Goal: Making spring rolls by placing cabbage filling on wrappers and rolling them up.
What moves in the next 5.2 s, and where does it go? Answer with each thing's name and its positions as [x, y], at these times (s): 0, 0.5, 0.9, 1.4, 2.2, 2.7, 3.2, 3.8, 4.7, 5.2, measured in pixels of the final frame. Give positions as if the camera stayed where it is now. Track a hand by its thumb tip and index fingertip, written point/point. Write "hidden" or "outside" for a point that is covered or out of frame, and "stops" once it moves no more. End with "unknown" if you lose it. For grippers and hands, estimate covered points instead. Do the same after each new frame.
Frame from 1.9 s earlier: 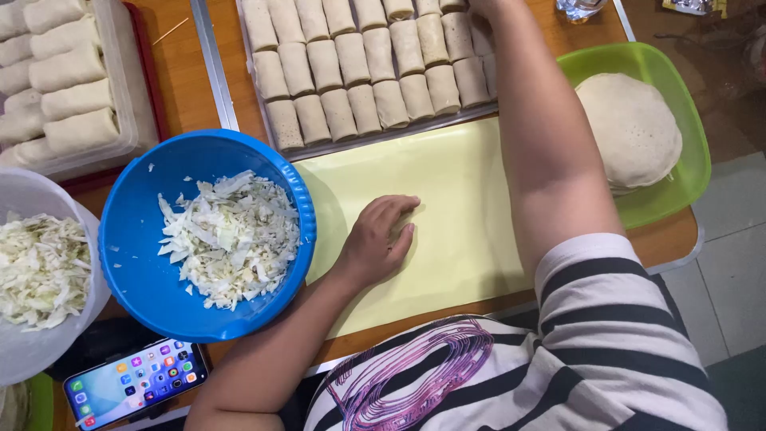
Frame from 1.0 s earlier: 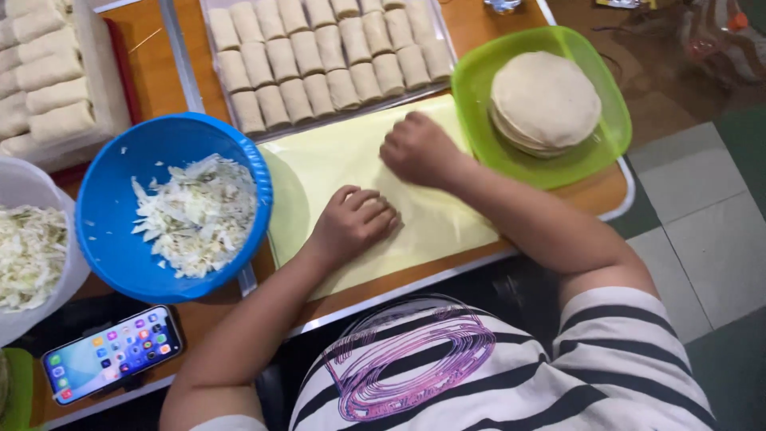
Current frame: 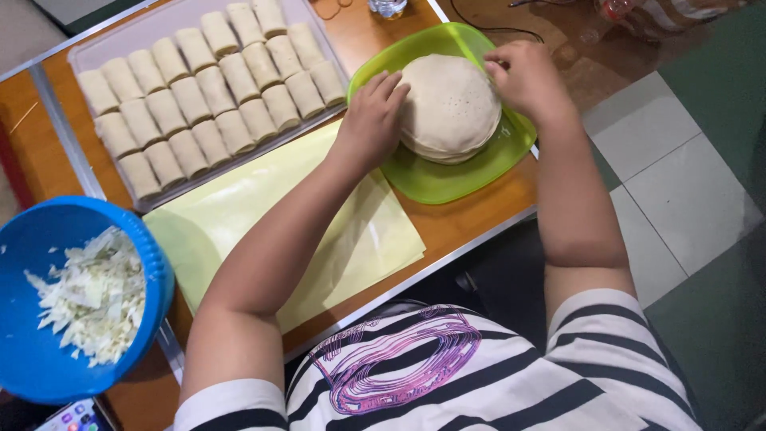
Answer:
round spring roll wrapper: [449, 103] [449, 103] [473, 86] [470, 83] [478, 82] [476, 94] [482, 113] [488, 162] [339, 337] [249, 276]
left hand: [392, 110]/[404, 84] [445, 59]/[449, 51] [441, 51]/[446, 51] [443, 53]/[440, 48] [453, 53]/[446, 50] [442, 76]/[440, 60] [438, 78]/[437, 72] [428, 102]/[432, 100] [346, 205]/[334, 161] [293, 265]/[284, 170]
right hand: [486, 66]/[487, 55] [472, 57]/[476, 50] [470, 60]/[474, 54] [469, 55]/[474, 52] [474, 56]/[478, 50] [472, 67]/[476, 60] [479, 82]/[480, 73] [472, 111]/[471, 103] [386, 137]/[381, 139] [293, 162]/[281, 169]

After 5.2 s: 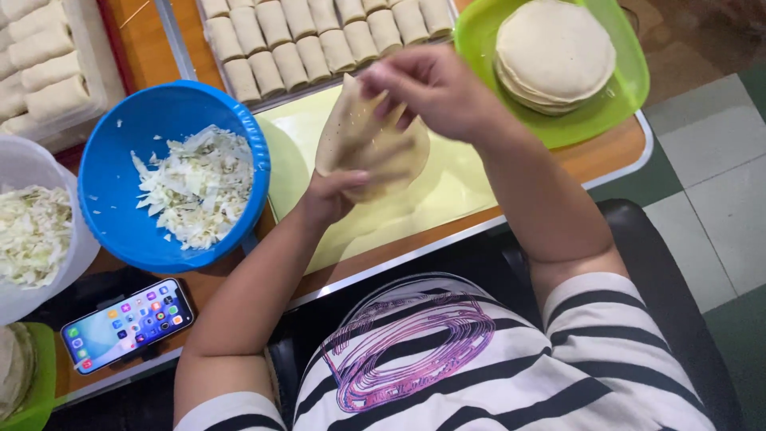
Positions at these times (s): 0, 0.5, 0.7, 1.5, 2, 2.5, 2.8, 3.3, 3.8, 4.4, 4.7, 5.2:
round spring roll wrapper: [369, 141] [370, 184] [370, 184] [377, 181] [366, 164] [375, 173] [375, 163] [398, 169] [411, 217] [379, 196] [368, 194] [367, 158]
left hand: [364, 179]/[363, 85] [331, 190]/[379, 154] [334, 185]/[371, 169] [323, 166]/[356, 144] [338, 170]/[339, 136] [331, 158]/[348, 134] [320, 153]/[354, 142] [297, 166]/[359, 153] [328, 166]/[372, 178] [334, 194]/[379, 181] [296, 186]/[366, 153] [333, 166]/[342, 127]
right hand: [379, 73]/[361, 83] [395, 104]/[375, 144] [394, 137]/[389, 154] [404, 130]/[370, 124] [390, 122]/[364, 117] [401, 127]/[373, 118] [398, 115]/[376, 113] [421, 132]/[395, 115] [403, 201]/[371, 203] [392, 106]/[369, 125] [392, 97]/[359, 166] [397, 117]/[369, 118]

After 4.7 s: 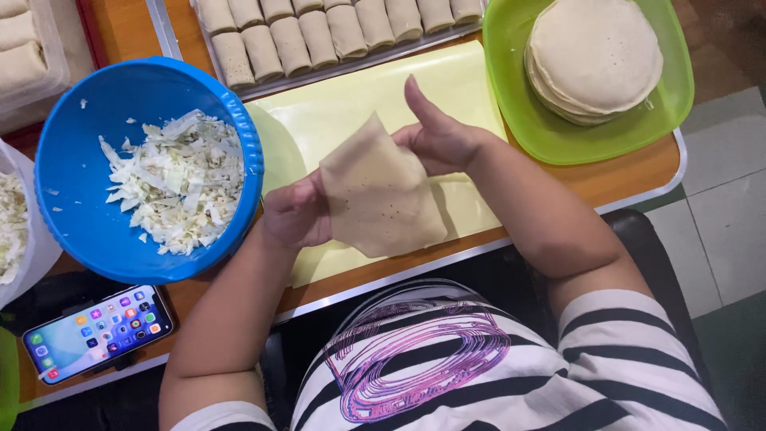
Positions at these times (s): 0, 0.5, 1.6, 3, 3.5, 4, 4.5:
round spring roll wrapper: [381, 192] [379, 150] [380, 166] [381, 153] [372, 149] stops
left hand: [306, 191]/[383, 148] [344, 161]/[354, 113] [342, 157]/[350, 126] [337, 155]/[351, 111] [329, 150]/[331, 118] [380, 200]/[381, 143] [375, 180]/[377, 140]
right hand: [413, 81]/[370, 157] [421, 108]/[386, 104] [410, 108]/[382, 111] [402, 111]/[382, 100] [412, 94]/[399, 76] [408, 159]/[423, 137] [406, 116]/[415, 107]

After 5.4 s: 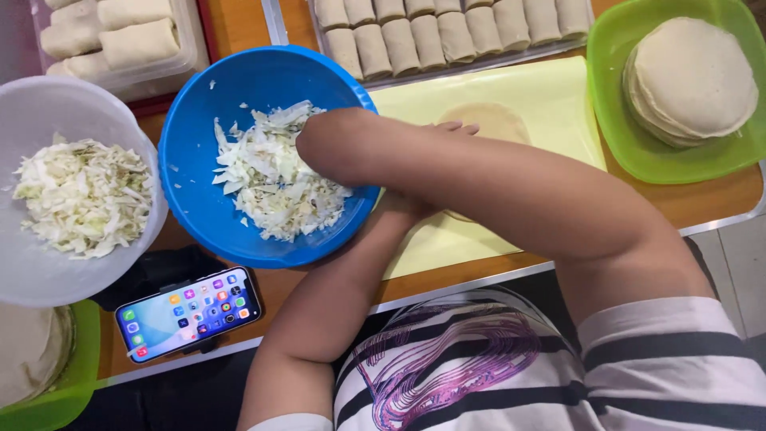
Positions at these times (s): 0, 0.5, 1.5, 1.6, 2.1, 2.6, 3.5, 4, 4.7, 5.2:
pinch of shredded cabbage: hidden hidden [327, 154] [377, 159] [474, 184] [471, 182] [474, 182] stops
left hand: [468, 179]/[476, 143] [467, 177]/[475, 141] [449, 163]/[453, 150] [448, 158]/[454, 140] [460, 191]/[467, 172] [458, 195]/[458, 189] [468, 198]/[468, 172] [466, 191]/[467, 173] [460, 164]/[466, 150] [459, 162]/[464, 136]
right hand: [331, 160]/[326, 162] [329, 152]/[331, 151] [338, 160]/[327, 151] [395, 163]/[391, 153] [488, 189]/[479, 182] [487, 188]/[469, 171] [489, 186]/[486, 172] [497, 176]/[484, 169] [484, 168]/[473, 159] [449, 172]/[432, 150]

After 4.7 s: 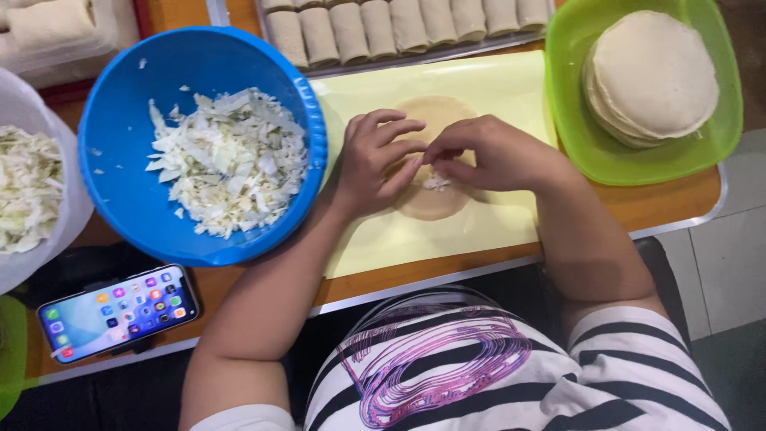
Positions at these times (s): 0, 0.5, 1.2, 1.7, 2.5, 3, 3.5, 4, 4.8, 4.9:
pinch of shredded cabbage: hidden hidden hidden hidden [350, 173] [423, 185] stops
left hand: [416, 163]/[422, 149] [417, 160]/[422, 133] [420, 162]/[426, 134] [419, 168]/[425, 137] [408, 155]/[402, 125] [399, 177]/[412, 161] [411, 201]/[404, 183] [405, 188]/[409, 179] [412, 201]/[408, 181] [410, 198]/[407, 182]
right hand: [440, 169]/[429, 159] [391, 177]/[372, 153] [281, 135]/[278, 131] [285, 138]/[284, 135] [352, 173]/[355, 168] [432, 191]/[432, 182] [431, 187]/[428, 181] [434, 186]/[421, 180] [437, 194]/[430, 171] [436, 195]/[431, 175]

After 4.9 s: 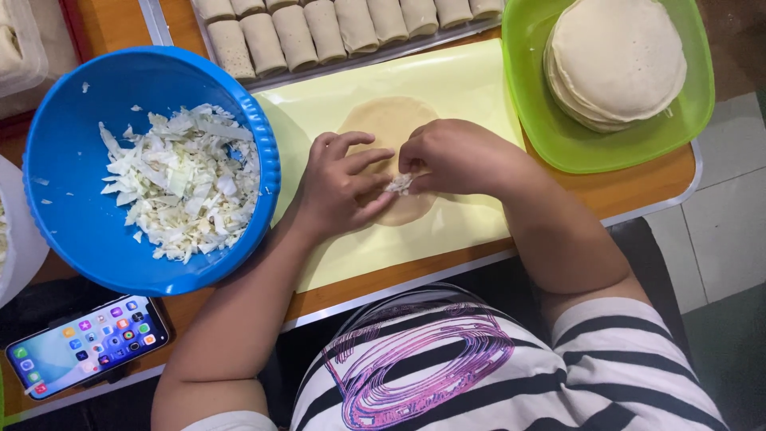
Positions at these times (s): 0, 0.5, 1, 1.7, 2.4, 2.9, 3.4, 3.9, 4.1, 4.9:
left hand: [390, 197]/[385, 181] [388, 201]/[379, 185] [377, 206]/[387, 195] [359, 209]/[385, 182] [362, 212]/[394, 178] [383, 194]/[388, 183] [379, 185]/[384, 175] [384, 191]/[390, 178] [382, 188]/[388, 174] [394, 227]/[396, 175]
right hand: [416, 193]/[410, 172] [412, 183]/[413, 173] [413, 183]/[405, 181] [414, 232]/[418, 222] [416, 214]/[418, 211] [401, 176]/[403, 168] [403, 169]/[400, 160] [411, 163]/[405, 159] [408, 162]/[403, 157] [413, 166]/[406, 162]

